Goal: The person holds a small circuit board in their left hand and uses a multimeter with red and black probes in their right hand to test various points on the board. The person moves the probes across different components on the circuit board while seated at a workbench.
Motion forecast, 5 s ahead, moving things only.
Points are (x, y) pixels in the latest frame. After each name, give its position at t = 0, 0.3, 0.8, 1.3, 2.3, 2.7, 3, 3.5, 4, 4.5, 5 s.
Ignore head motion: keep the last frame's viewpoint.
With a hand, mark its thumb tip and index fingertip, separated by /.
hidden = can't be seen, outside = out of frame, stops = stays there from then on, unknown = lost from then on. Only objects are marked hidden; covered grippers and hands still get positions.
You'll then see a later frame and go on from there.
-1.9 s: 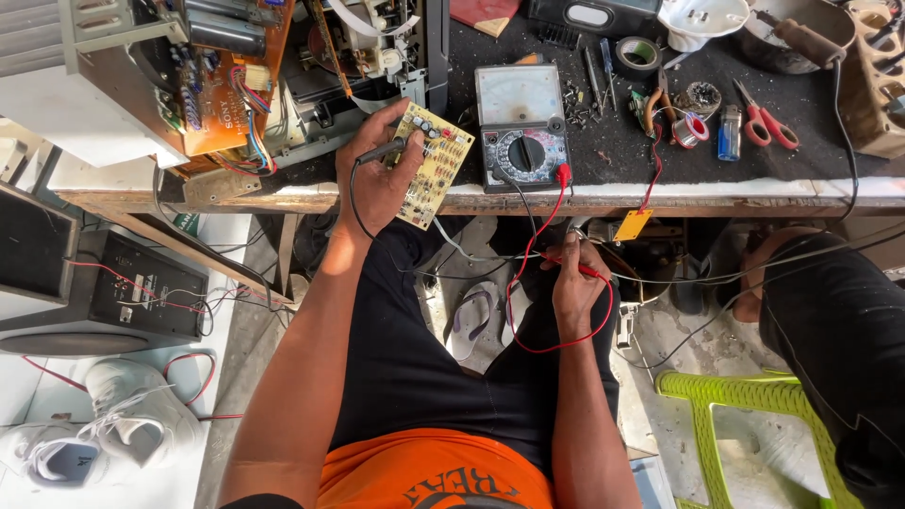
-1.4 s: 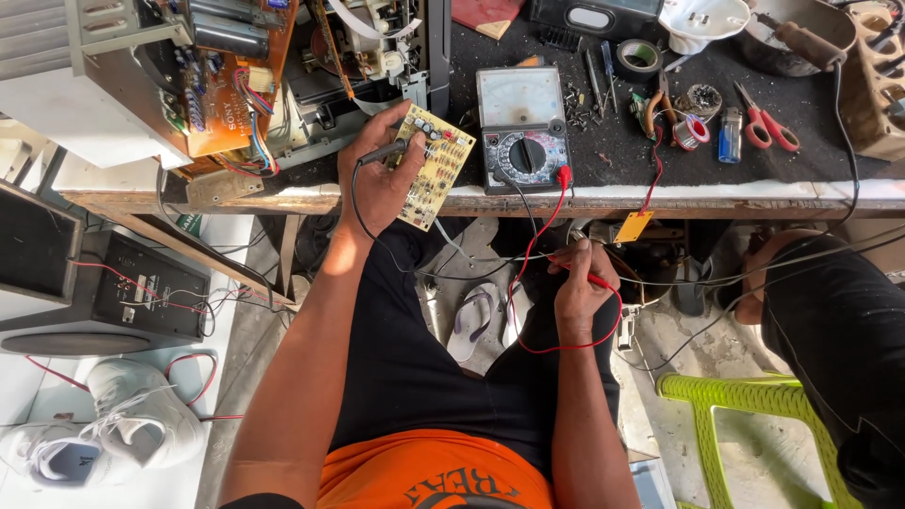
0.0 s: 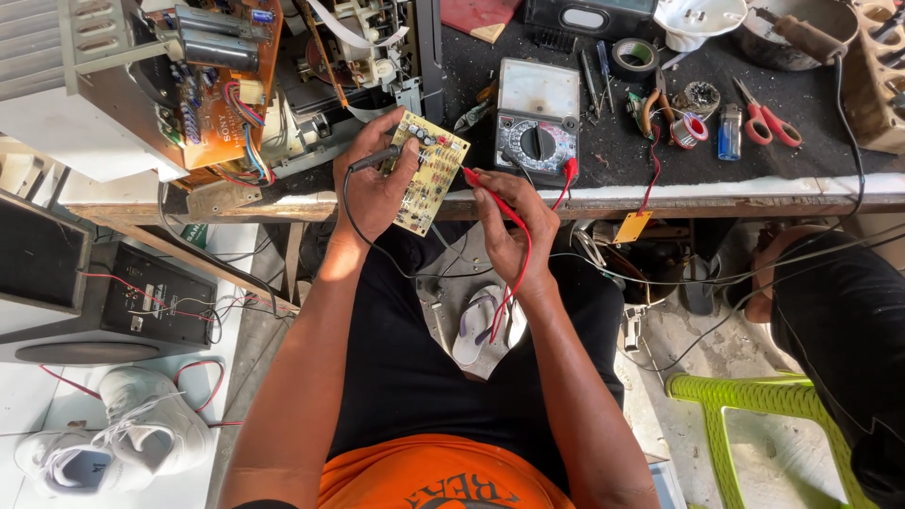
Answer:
red multimeter probe: (492, 197) (491, 184) (491, 186) (484, 185) (497, 172) (495, 158) (494, 148) (499, 147) stops
analog multimeter: (537, 122) (537, 122) (537, 122) (537, 122) (537, 122) (557, 115) (566, 112) (569, 120) stops
right hand: (478, 191)/(480, 180) (479, 181)/(476, 165) (474, 173)/(474, 164) (461, 176)/(464, 164) (480, 163)/(479, 151) (474, 151)/(479, 136) (474, 142)/(478, 136) (480, 142)/(481, 139) (487, 139)/(482, 142) stops

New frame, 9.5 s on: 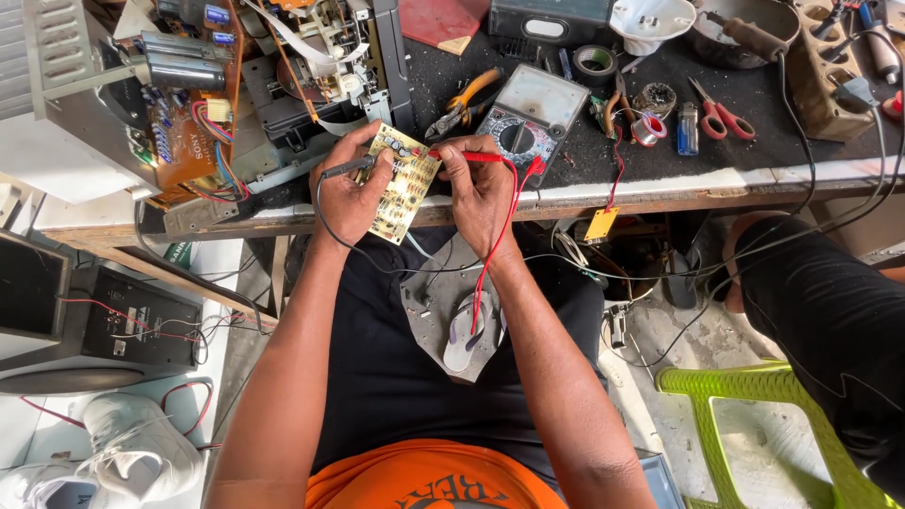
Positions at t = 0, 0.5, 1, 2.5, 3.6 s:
right hand: (446, 147)/(447, 150) (444, 151)/(445, 153) (446, 151)/(446, 153) (460, 149)/(455, 155) (464, 154)/(460, 155)

